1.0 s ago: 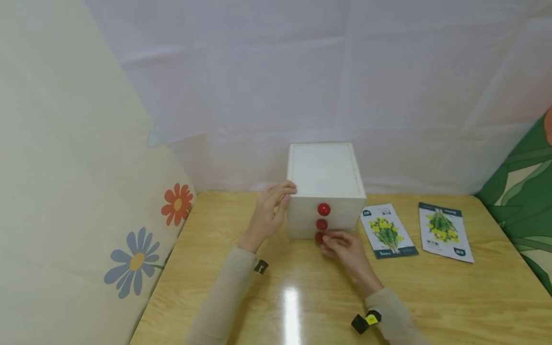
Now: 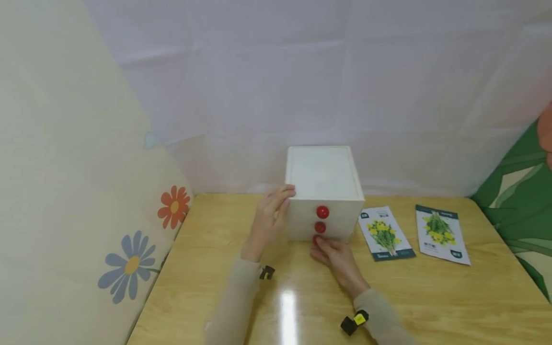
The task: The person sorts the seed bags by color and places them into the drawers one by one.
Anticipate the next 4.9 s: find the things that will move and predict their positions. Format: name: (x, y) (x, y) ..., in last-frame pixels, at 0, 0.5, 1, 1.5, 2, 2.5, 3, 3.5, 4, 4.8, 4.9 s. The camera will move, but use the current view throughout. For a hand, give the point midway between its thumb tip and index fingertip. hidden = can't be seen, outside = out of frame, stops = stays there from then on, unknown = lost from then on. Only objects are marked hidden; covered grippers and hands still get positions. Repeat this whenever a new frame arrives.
white drawer with red knob: (314, 236) (316, 236) (316, 236) (319, 236) (319, 237) (320, 239) (320, 240) (320, 241) (320, 242) (321, 246) (320, 247)
right hand: (320, 242) (319, 241) (318, 242) (318, 244) (318, 246) (319, 248) (319, 252) (319, 254) (319, 256) (320, 266) (320, 267)

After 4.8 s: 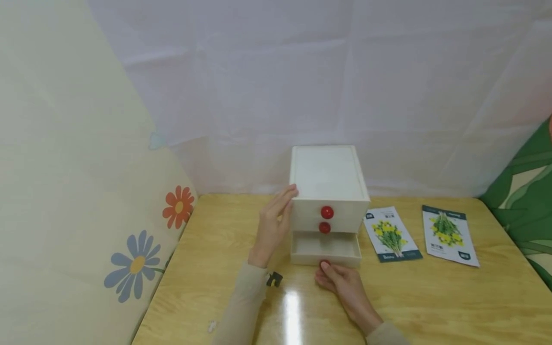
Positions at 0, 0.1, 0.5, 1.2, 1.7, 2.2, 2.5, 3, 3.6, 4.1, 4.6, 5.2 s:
white drawer with red knob: (325, 247) (325, 248) (325, 247) (323, 247) (324, 250) (324, 255) (323, 258) (324, 261) (324, 263) (324, 264) (329, 276) (329, 276)
right hand: (325, 267) (325, 268) (325, 269) (325, 272) (326, 279) (325, 289) (325, 294) (326, 300) (327, 304) (327, 308) (328, 320) (355, 296)

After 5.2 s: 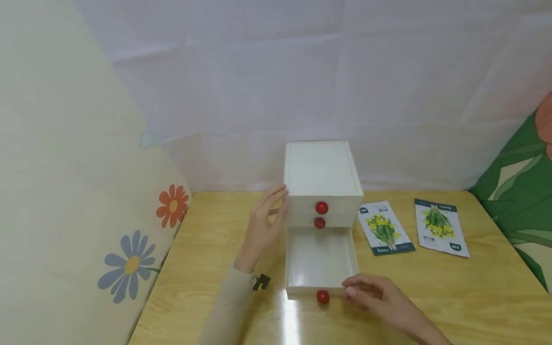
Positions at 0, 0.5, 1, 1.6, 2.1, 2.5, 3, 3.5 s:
seed packet with yellow flowers: (385, 228) (385, 228) (385, 228) (382, 229) (383, 229) (385, 229) (389, 230) (403, 233)
left hand: (289, 199) (294, 214) (325, 235) (353, 245) (370, 242) (373, 245) (370, 241) (370, 237)
right hand: (350, 290) (379, 259) (393, 246) (404, 239) (403, 242) (406, 246) (420, 239) (440, 241)

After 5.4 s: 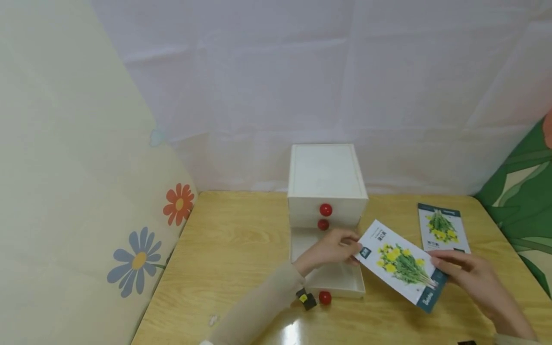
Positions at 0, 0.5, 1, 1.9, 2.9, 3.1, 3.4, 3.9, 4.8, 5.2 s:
seed packet with yellow flowers: (401, 265) (386, 269) (366, 262) (347, 259) (328, 251) (326, 248) (326, 244) (324, 237) stops
left hand: (367, 249) (357, 256) (342, 256) (317, 263) (301, 263) (299, 262) (297, 260) (296, 254) (296, 249) (296, 248)
right hand: (435, 260) (421, 256) (411, 262) (385, 274) (365, 265) (363, 263) (361, 261) (358, 261) (357, 255) (356, 253)

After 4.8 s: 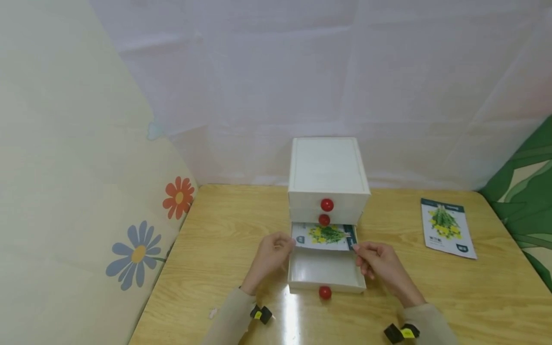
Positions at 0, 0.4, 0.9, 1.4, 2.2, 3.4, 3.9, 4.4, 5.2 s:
seed packet with yellow flowers: (447, 227) (447, 227) (447, 227) (447, 227) (447, 227) (445, 225) (446, 226) (447, 227) (461, 235)
left hand: (296, 245) (296, 243) (295, 246) (296, 244) (311, 242) (346, 252) (351, 253) (356, 255) (387, 250)
right hand: (358, 251) (357, 249) (358, 249) (364, 248) (396, 237) (453, 234) (461, 239) (471, 243) (512, 256)

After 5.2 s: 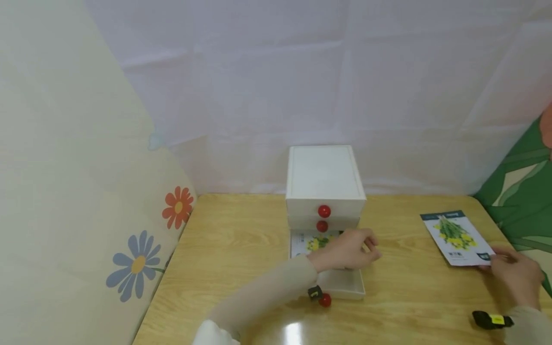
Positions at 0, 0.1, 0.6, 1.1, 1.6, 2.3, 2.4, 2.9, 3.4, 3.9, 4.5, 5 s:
seed packet with yellow flowers: (458, 239) (457, 240) (455, 243) (449, 244) (435, 256) (432, 261) (430, 261) (423, 262) (411, 263) (390, 263) (368, 264) (354, 262)
left hand: (385, 254) (388, 254) (395, 246) (400, 240) (401, 237) (397, 248) (395, 247) (388, 250) (375, 253) (357, 254) (336, 257) (323, 260)
right hand: (509, 258) (510, 259) (510, 258) (500, 252) (475, 254) (478, 254) (477, 257) (463, 268) (449, 267) (432, 269) (409, 269) (394, 266)

